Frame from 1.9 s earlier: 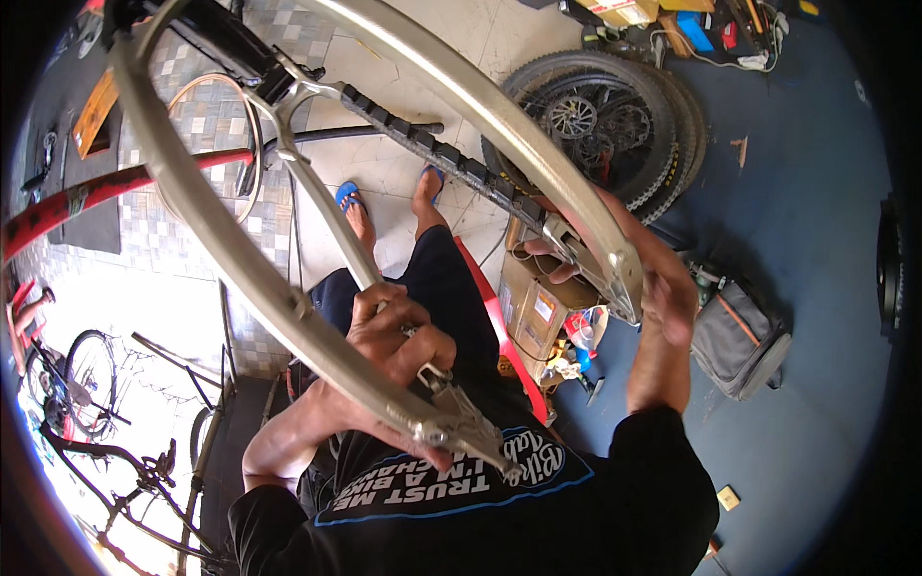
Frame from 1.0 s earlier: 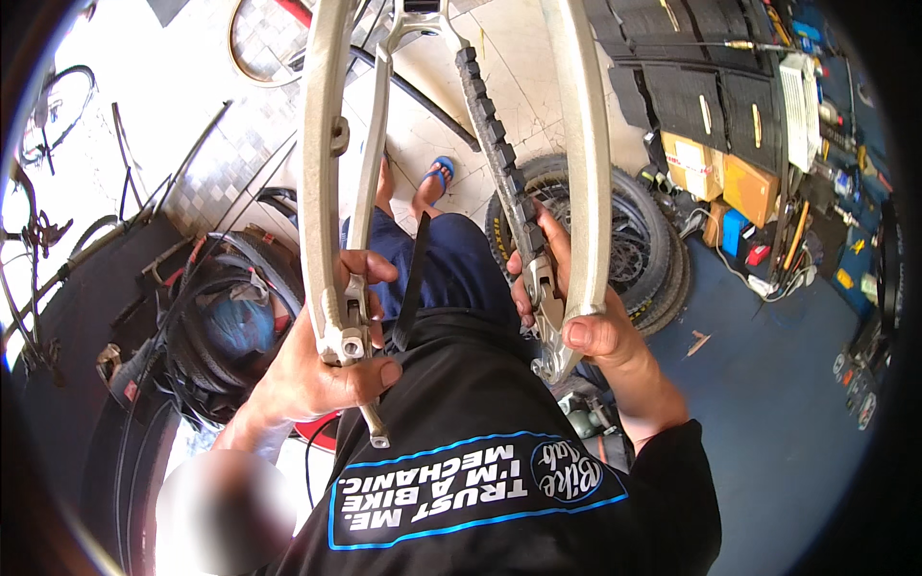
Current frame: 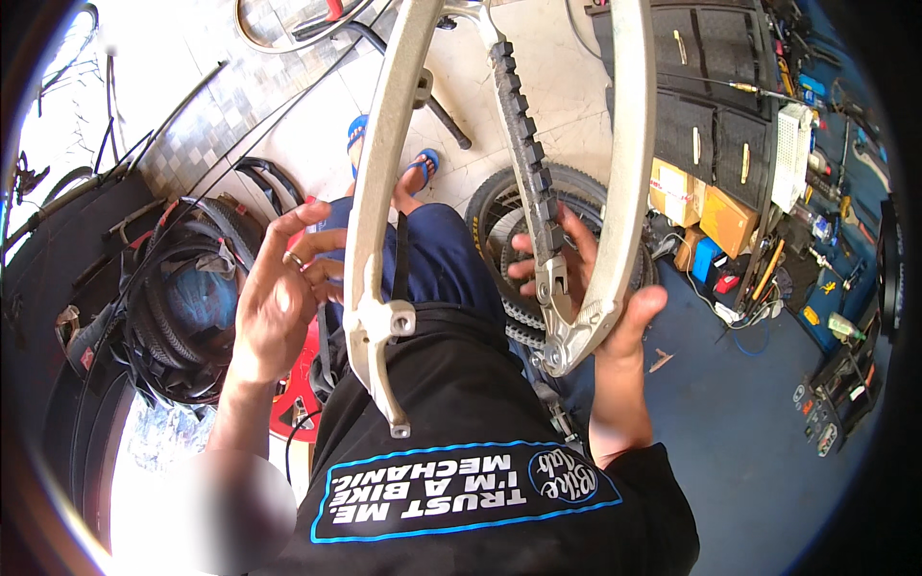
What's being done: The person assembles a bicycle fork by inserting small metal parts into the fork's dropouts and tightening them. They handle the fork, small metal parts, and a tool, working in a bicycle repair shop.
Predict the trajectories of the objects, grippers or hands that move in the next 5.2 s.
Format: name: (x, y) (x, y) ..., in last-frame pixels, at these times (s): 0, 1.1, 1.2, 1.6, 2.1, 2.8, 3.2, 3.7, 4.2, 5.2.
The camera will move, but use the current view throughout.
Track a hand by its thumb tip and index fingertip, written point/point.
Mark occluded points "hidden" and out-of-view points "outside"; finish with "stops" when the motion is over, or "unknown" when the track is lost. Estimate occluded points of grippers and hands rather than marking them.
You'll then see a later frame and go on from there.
silver bicycle frame: (458, 10) outside stops
purple-grey cloth: hidden hidden hidden hidden hidden (804, 292) (788, 287) (788, 288) (786, 253) (834, 203)
left hand: (291, 285)/(321, 207) (411, 183)/(390, 196) (409, 185)/(399, 182) (433, 204)/(423, 194) (531, 61)/(522, 67) (651, 61)/(647, 61) (645, 103)/(638, 103) (671, 103)/(663, 99) (671, 108)/(663, 108) (779, 154)/(789, 141)
right hand: (676, 300)/(556, 207) (568, 251)/(573, 250) (591, 236)/(592, 233) (658, 163)/(656, 143) (703, 97)/(701, 83) (783, 262)/(782, 260) (777, 274)/(778, 280) (797, 301)/(798, 302) (803, 301)/(805, 301) (827, 167)/(822, 160)

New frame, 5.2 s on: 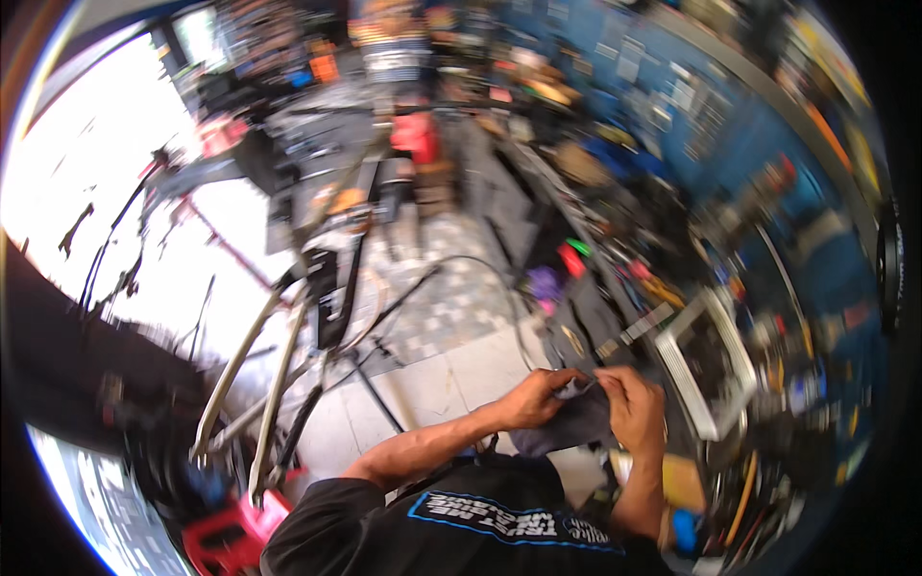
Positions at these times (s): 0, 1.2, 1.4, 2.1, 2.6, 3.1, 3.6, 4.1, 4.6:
silver bicycle frame: (317, 346) (317, 346) (317, 346) (306, 370) (304, 374) (301, 378) (292, 379) (286, 377) (316, 367)
purple-grey cloth: (571, 419) (371, 489) (317, 480) (221, 464) (232, 481) (230, 467) (225, 452) (227, 458) (264, 478)
left hand: (565, 406)/(586, 382) (344, 506)/(340, 503) (235, 479)/(234, 470) (203, 443)/(220, 410) (201, 443)/(218, 406) (201, 440)/(217, 407) (204, 445)/(218, 410) (205, 453)/(219, 413) (256, 450)/(271, 447)
right hand: (603, 378)/(603, 374) (394, 486)/(383, 491) (339, 480)/(332, 480) (232, 457)/(231, 450) (266, 461)/(263, 462) (239, 448)/(239, 443) (247, 457)/(242, 442) (240, 458)/(236, 454) (285, 476)/(282, 466)

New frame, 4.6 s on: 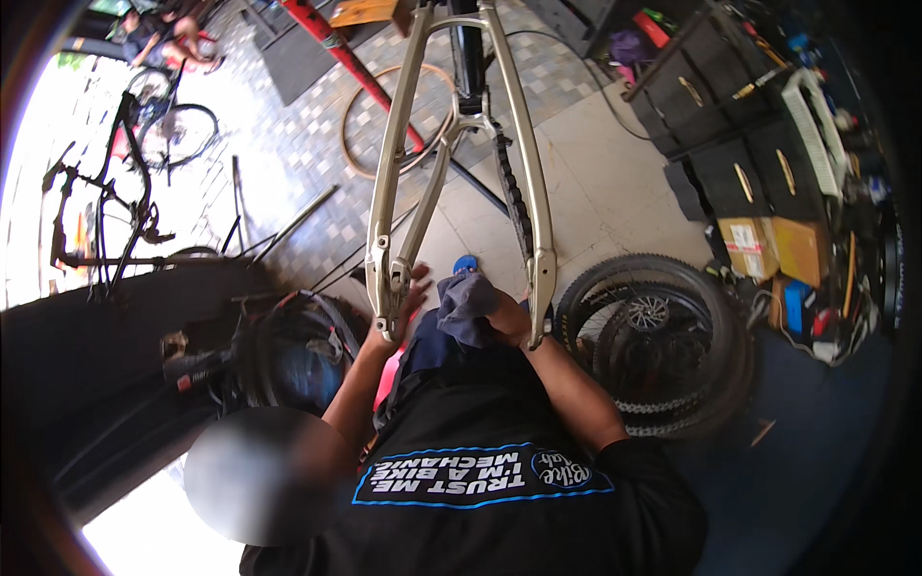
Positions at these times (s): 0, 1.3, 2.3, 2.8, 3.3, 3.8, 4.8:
purple-grey cloth: (465, 305) (518, 250) (519, 301) (526, 283) (520, 250) (515, 241) (521, 270)
left hand: (410, 281)/(422, 270) (517, 289)/(525, 284) (501, 275)/(519, 282) (538, 281)/(535, 272) (540, 288)/(543, 274) (550, 281)/(537, 282) (528, 310)/(538, 282)
right hand: (462, 299)/(448, 289) (592, 308)/(591, 290) (591, 302)/(591, 292) (591, 298)/(589, 288) (576, 301)/(586, 290) (573, 298)/(585, 295) (569, 296)/(589, 291)

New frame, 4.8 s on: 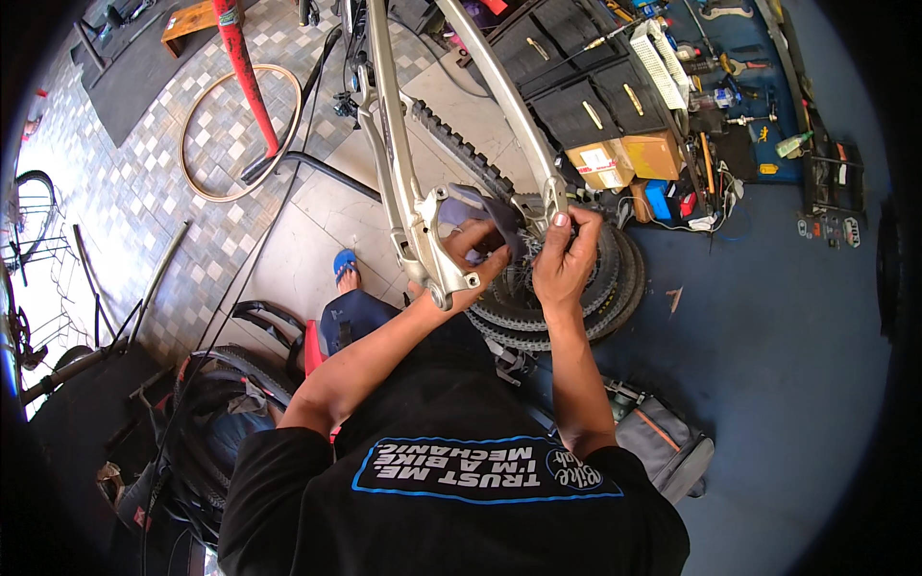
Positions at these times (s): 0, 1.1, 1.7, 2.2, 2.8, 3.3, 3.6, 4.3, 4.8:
silver bicycle frame: (395, 98) (393, 101) (394, 97) (397, 94) (396, 93) (395, 94) (398, 97) (396, 93) (427, 84)
purple-grey cloth: (481, 219) (490, 265) (471, 219) (490, 263) (492, 281) (443, 246) (435, 192) (438, 246) (455, 284)
left hand: (502, 251)/(500, 225) (475, 245)/(492, 238) (486, 238)/(479, 229) (499, 225)/(494, 217) (512, 224)/(504, 232) (515, 226)/(516, 215) (489, 244)/(511, 228) (507, 240)/(516, 227) (462, 250)/(462, 245)
right hand: (561, 217)/(566, 211) (556, 223)/(562, 219) (554, 215)/(562, 212) (554, 215)/(561, 212) (548, 214)/(560, 212) (547, 214)/(559, 212) (546, 215)/(558, 212) (541, 216)/(554, 211) (583, 227)/(544, 215)

